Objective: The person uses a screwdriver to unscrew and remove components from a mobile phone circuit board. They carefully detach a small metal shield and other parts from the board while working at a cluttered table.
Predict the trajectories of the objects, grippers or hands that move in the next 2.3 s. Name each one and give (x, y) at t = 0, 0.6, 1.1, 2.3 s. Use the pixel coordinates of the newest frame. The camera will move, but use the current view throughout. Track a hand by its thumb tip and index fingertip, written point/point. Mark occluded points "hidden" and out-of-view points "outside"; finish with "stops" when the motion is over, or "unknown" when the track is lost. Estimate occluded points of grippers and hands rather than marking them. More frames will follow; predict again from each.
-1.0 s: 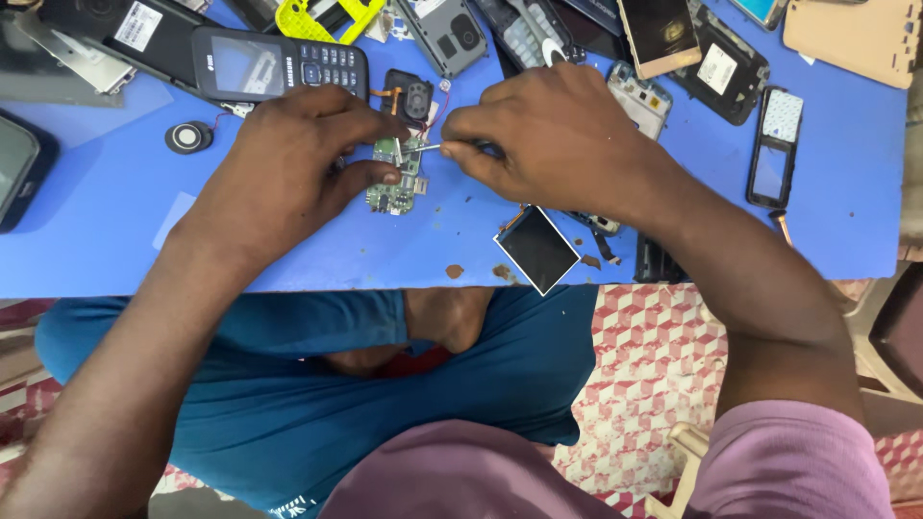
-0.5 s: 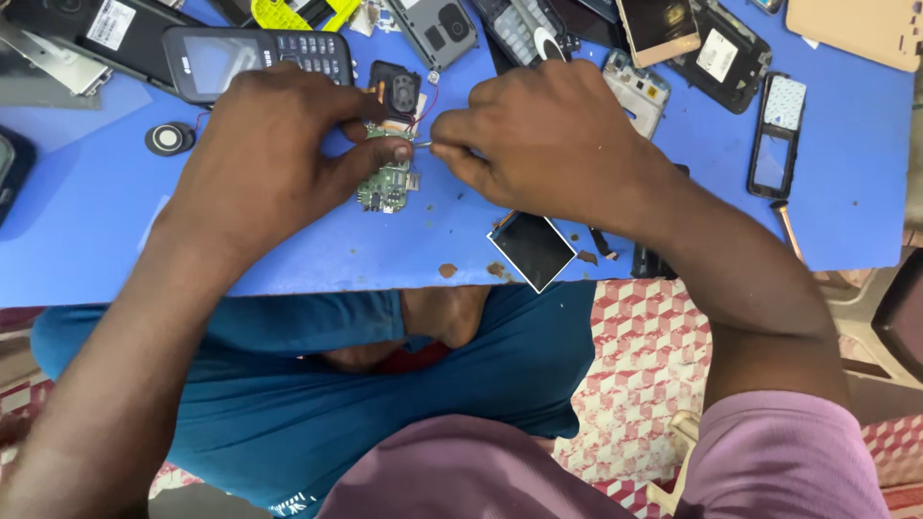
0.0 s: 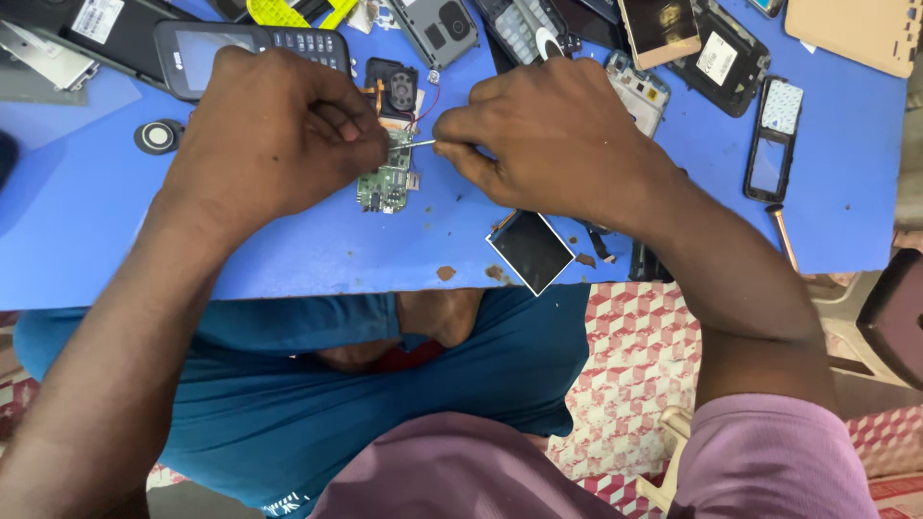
yellow and black screwdriver: (473, 144) (480, 146) (481, 145) (487, 67)
left hand: (374, 148)/(365, 127) (375, 147)/(360, 129) (365, 147)/(365, 100) unknown
right hand: (448, 151)/(459, 143) (448, 152)/(460, 139) (456, 153)/(456, 142) (475, 94)/(477, 77)

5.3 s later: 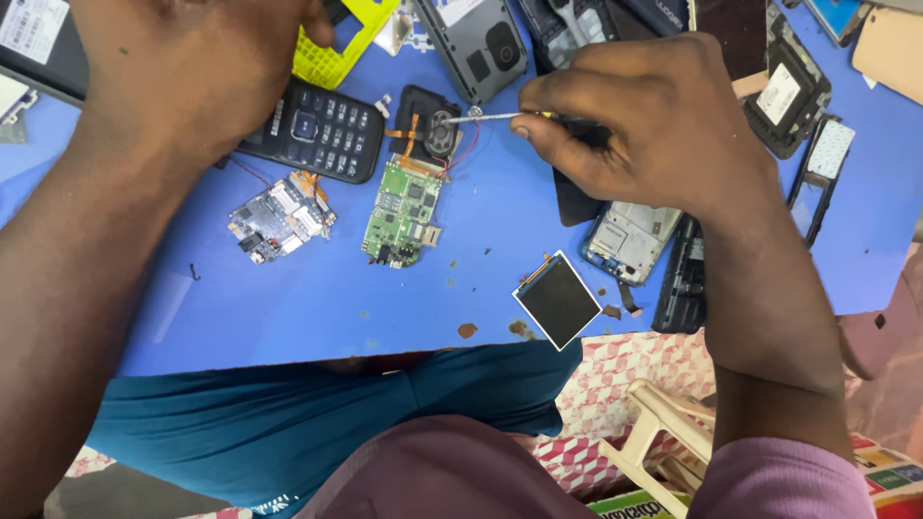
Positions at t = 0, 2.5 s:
yellow and black screwdriver: (554, 118) (596, 133)
left hand: outside/(324, 8) (367, 85)/(317, 31)
right hand: (521, 130)/(534, 106) (576, 54)/(618, 51)

